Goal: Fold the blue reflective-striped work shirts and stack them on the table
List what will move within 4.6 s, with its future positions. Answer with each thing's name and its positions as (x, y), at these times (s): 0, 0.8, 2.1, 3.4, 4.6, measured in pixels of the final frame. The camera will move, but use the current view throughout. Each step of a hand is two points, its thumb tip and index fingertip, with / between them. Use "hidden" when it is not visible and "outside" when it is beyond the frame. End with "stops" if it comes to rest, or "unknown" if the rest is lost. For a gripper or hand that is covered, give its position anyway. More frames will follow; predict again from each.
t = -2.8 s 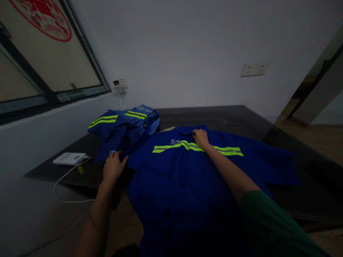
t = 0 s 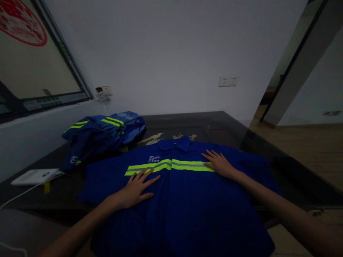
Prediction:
left hand: (153, 193)/(159, 177) (171, 149)/(170, 150) (152, 144)/(151, 145) (171, 144)/(170, 142) (162, 136)/(162, 135)
right hand: (204, 163)/(201, 154) (179, 149)/(180, 148) (203, 144)/(202, 143) (185, 148)/(184, 148) (188, 136)/(186, 134)

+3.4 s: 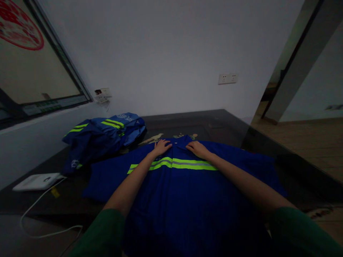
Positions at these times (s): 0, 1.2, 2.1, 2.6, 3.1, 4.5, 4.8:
blue work shirt with reflective stripes: (173, 194) (173, 194) (173, 195) (174, 194) (180, 166) stops
left hand: (172, 145)/(171, 142) (163, 137)/(163, 135) (184, 150)/(185, 144) (159, 172)/(160, 161) (167, 147)/(167, 141) (122, 144)/(121, 140) (120, 154)/(119, 151)
right hand: (186, 148)/(186, 148) (189, 135)/(187, 134) (191, 142)/(189, 134) (205, 166)/(204, 156) (203, 142)/(202, 136) (174, 151)/(173, 145) (175, 151)/(174, 145)

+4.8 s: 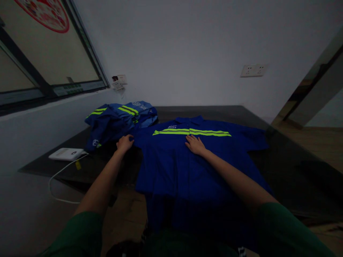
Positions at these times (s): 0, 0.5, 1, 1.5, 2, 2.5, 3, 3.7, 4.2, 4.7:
blue work shirt with reflective stripes: (192, 157) (192, 157) (193, 159) (193, 159) (189, 156) (188, 151) (187, 152) (186, 152) (187, 152) (190, 149)
left hand: (133, 140)/(133, 137) (151, 139)/(150, 135) (138, 137)/(134, 134) (133, 120)/(132, 118) (135, 116)/(137, 116) (171, 127)/(170, 123) (174, 123)/(175, 121) (175, 121)/(176, 120) (173, 123)/(175, 120) (169, 167)/(172, 169)

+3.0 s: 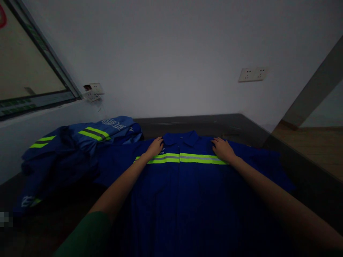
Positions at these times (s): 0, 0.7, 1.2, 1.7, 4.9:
blue work shirt with reflective stripes: (180, 190) (179, 190) (179, 192) (181, 232) (182, 224)
left hand: (162, 144)/(163, 140) (163, 141)/(165, 139) (160, 145)/(163, 140) outside outside/(75, 240)
right hand: (213, 146)/(211, 141) (201, 143)/(200, 139) (204, 148)/(202, 143) outside unknown

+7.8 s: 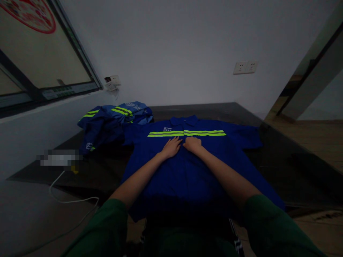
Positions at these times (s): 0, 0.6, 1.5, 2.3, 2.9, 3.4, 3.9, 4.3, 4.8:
left hand: (180, 145)/(182, 140) (182, 143)/(186, 138) (191, 150)/(191, 141) (192, 149)/(191, 141) (199, 190)/(205, 174) (189, 199)/(196, 184) (184, 196)/(194, 184) (197, 194)/(203, 181) (211, 201)/(218, 181)

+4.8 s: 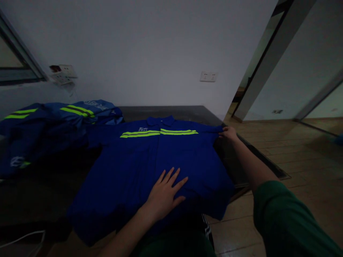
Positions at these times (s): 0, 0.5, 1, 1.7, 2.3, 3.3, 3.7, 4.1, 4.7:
left hand: (183, 197)/(188, 177) (179, 190)/(186, 175) (171, 180)/(174, 165) (90, 177)/(96, 172) (91, 235)/(92, 224) (156, 139)/(158, 133) (153, 138)/(156, 136) (159, 145)/(157, 139) (159, 146)/(159, 139)

